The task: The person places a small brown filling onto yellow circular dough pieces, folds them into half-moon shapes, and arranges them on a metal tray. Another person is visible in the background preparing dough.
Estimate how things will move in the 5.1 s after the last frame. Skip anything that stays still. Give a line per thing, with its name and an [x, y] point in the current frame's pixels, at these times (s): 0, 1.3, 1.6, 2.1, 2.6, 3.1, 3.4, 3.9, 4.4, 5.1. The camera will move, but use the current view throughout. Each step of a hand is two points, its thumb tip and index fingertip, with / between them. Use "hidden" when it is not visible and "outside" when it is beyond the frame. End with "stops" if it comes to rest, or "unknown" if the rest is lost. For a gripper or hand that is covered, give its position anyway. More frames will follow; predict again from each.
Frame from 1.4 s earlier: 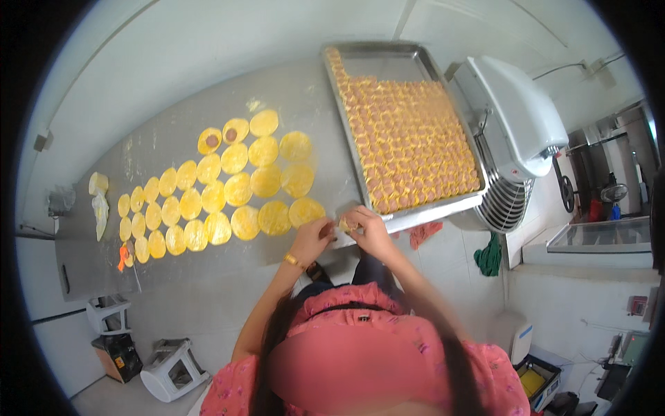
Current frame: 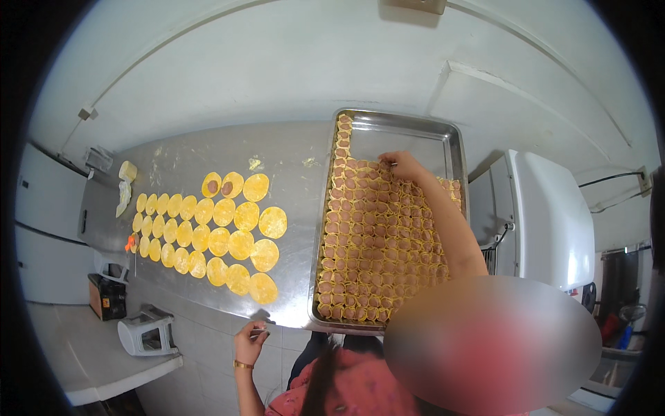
yellow dough wrapper with brown filling: [212, 185] [212, 185] [212, 185] [212, 185] [219, 181] [211, 175] [193, 184] [181, 305] [189, 319] [195, 309]
left hand: [265, 335]/[262, 325] [263, 334]/[260, 327] [255, 321]/[253, 314] [208, 191]/[206, 192] [213, 178]/[212, 179] [208, 169]/[214, 166] [189, 186]/[196, 180] [175, 309]/[178, 300] [182, 327]/[184, 317] [186, 316]/[190, 307]
right hand: [393, 170]/[380, 159] [392, 160]/[384, 161] [394, 159]/[392, 159] [438, 222]/[433, 212] [400, 339]/[397, 325] [378, 334]/[375, 325] [412, 249]/[412, 242] [405, 164]/[390, 151] [394, 163]/[384, 159] [395, 164]/[382, 161]

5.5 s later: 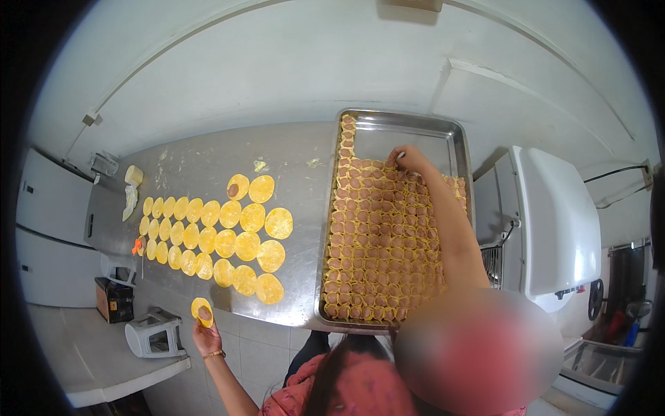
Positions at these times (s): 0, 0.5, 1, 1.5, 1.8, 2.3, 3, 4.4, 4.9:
yellow dough wrapper with brown filling: [203, 312] [203, 312] [203, 311] [204, 309] [205, 307] [206, 300] [259, 269] [302, 312] [304, 313]
left hand: [195, 319]/[198, 309] [196, 320]/[199, 311] [196, 319]/[199, 310] [197, 318]/[201, 309] [197, 315]/[202, 305] [199, 307]/[204, 297] [254, 259]/[266, 250] [303, 307]/[312, 297] [306, 307]/[312, 301]
right hand: [400, 162]/[389, 158] [399, 163]/[388, 156] [402, 162]/[388, 158] [402, 164]/[384, 159] [404, 165]/[386, 159] [400, 165]/[386, 159] [336, 237]/[334, 227] [316, 325]/[313, 310] [317, 320]/[316, 313]

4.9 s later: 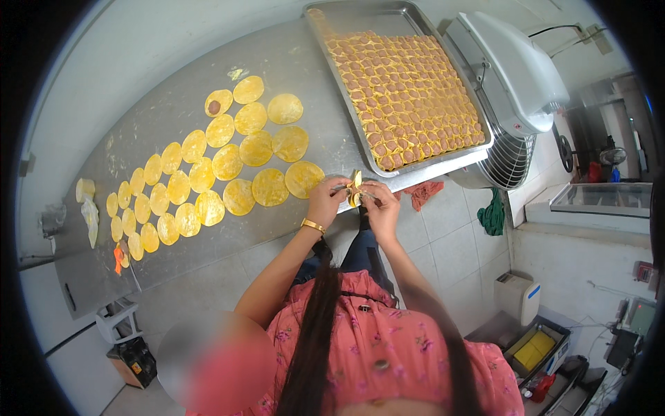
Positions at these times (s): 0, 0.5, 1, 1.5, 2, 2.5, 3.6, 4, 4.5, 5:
left hand: [345, 193]/[348, 182] [349, 191]/[346, 184] [341, 193]/[341, 189] [346, 200]/[345, 188] [344, 198]/[340, 194] [347, 201]/[340, 198] [348, 205]/[345, 194] [344, 204]/[343, 195] [350, 202]/[342, 192] [350, 202]/[346, 189]

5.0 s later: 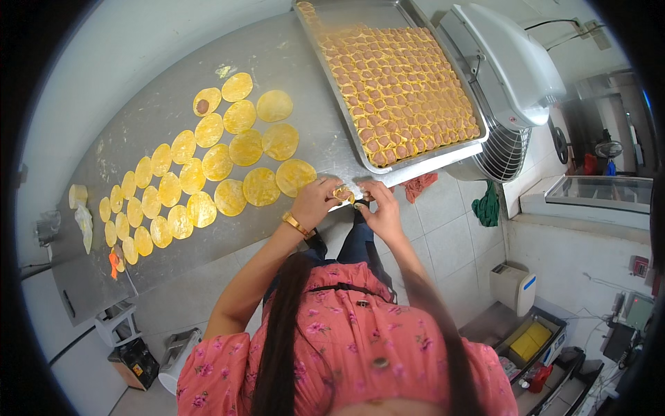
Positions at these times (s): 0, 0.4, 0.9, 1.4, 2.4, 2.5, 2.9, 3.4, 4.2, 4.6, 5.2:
yellow dough wrapper with brown filling: [344, 193] [349, 193] [348, 189] [347, 187] [342, 188] [345, 190] [343, 187] [342, 183] [397, 34] [360, 32] [358, 35]
left hand: [342, 199]/[338, 186] [346, 200]/[338, 190] [340, 197]/[338, 185] [341, 193]/[339, 182] [334, 195]/[333, 180] [337, 195]/[336, 182] [334, 192]/[334, 181] [329, 196]/[327, 181] [290, 179]/[285, 167] [294, 224]/[287, 215] [314, 208]/[307, 198]
right hand: [362, 204]/[359, 188] [356, 200]/[352, 183] [356, 194]/[354, 175] [352, 195]/[348, 176] [351, 193]/[346, 172] [350, 197]/[344, 174] [348, 195]/[344, 175] [353, 198]/[342, 171] [402, 41]/[399, 28] [364, 34]/[355, 29] [365, 37]/[361, 37]

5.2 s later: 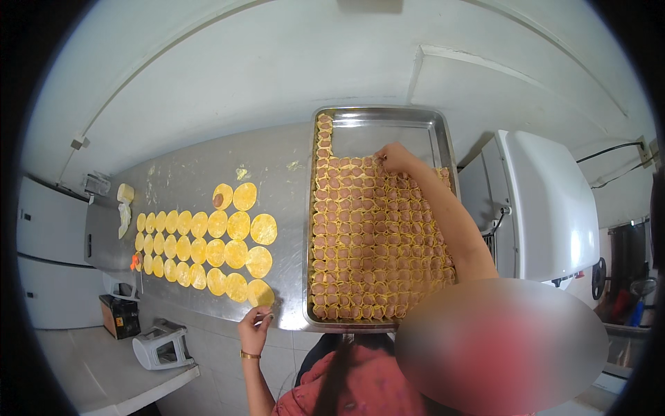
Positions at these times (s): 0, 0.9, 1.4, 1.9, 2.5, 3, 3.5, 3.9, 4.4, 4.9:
yellow dough wrapper with brown filling: [221, 198] [221, 198] [237, 192] [231, 195] [297, 305] [297, 308] [290, 308] [287, 310] [294, 313] [293, 318]
left hand: [269, 318]/[266, 309] [226, 256]/[226, 254] [226, 197]/[225, 197] [218, 194]/[224, 190] [288, 291]/[293, 287] [289, 306]/[297, 297] [286, 307]/[286, 302] [281, 311]/[284, 302] [288, 315]/[287, 308] [286, 317]/[292, 309]
right hand: [384, 164]/[381, 162] [390, 157]/[386, 153] [442, 244]/[438, 226] [332, 308]/[326, 293] [310, 306]/[308, 302] [303, 314]/[306, 304] [300, 321]/[306, 310] [303, 319]/[305, 310] [303, 319]/[300, 309] [299, 324]/[297, 313]

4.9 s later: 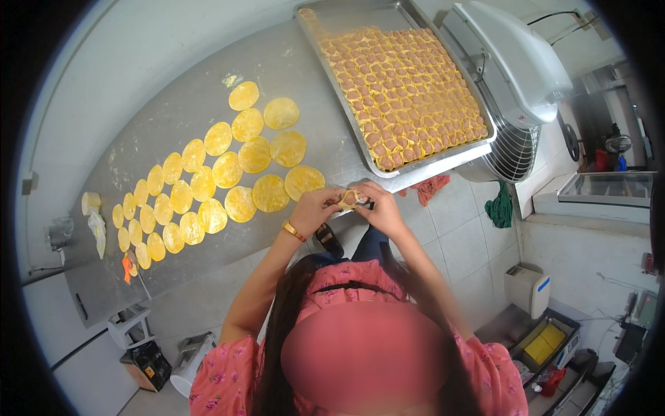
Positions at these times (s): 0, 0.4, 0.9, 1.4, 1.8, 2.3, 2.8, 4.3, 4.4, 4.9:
yellow dough wrapper with brown filling: [350, 199] [347, 197] [345, 198] [347, 195] [350, 193] [351, 190] [349, 188] [367, 38] stops
left hand: [339, 207]/[342, 192] [339, 204]/[335, 195] [340, 207]/[339, 194] [343, 203]/[339, 195] [345, 204]/[339, 195] [343, 199]/[339, 186] [342, 196]/[337, 185] [328, 318]/[325, 316] [330, 314]/[326, 312] [328, 308]/[326, 306]
right hand: [359, 205]/[353, 190] [355, 203]/[351, 190] [359, 205]/[353, 189] [356, 201]/[348, 184] [357, 201]/[348, 182] [359, 198]/[354, 179] [354, 197]/[350, 174] [372, 38]/[365, 37] [374, 38]/[367, 37] [380, 40]/[366, 37]

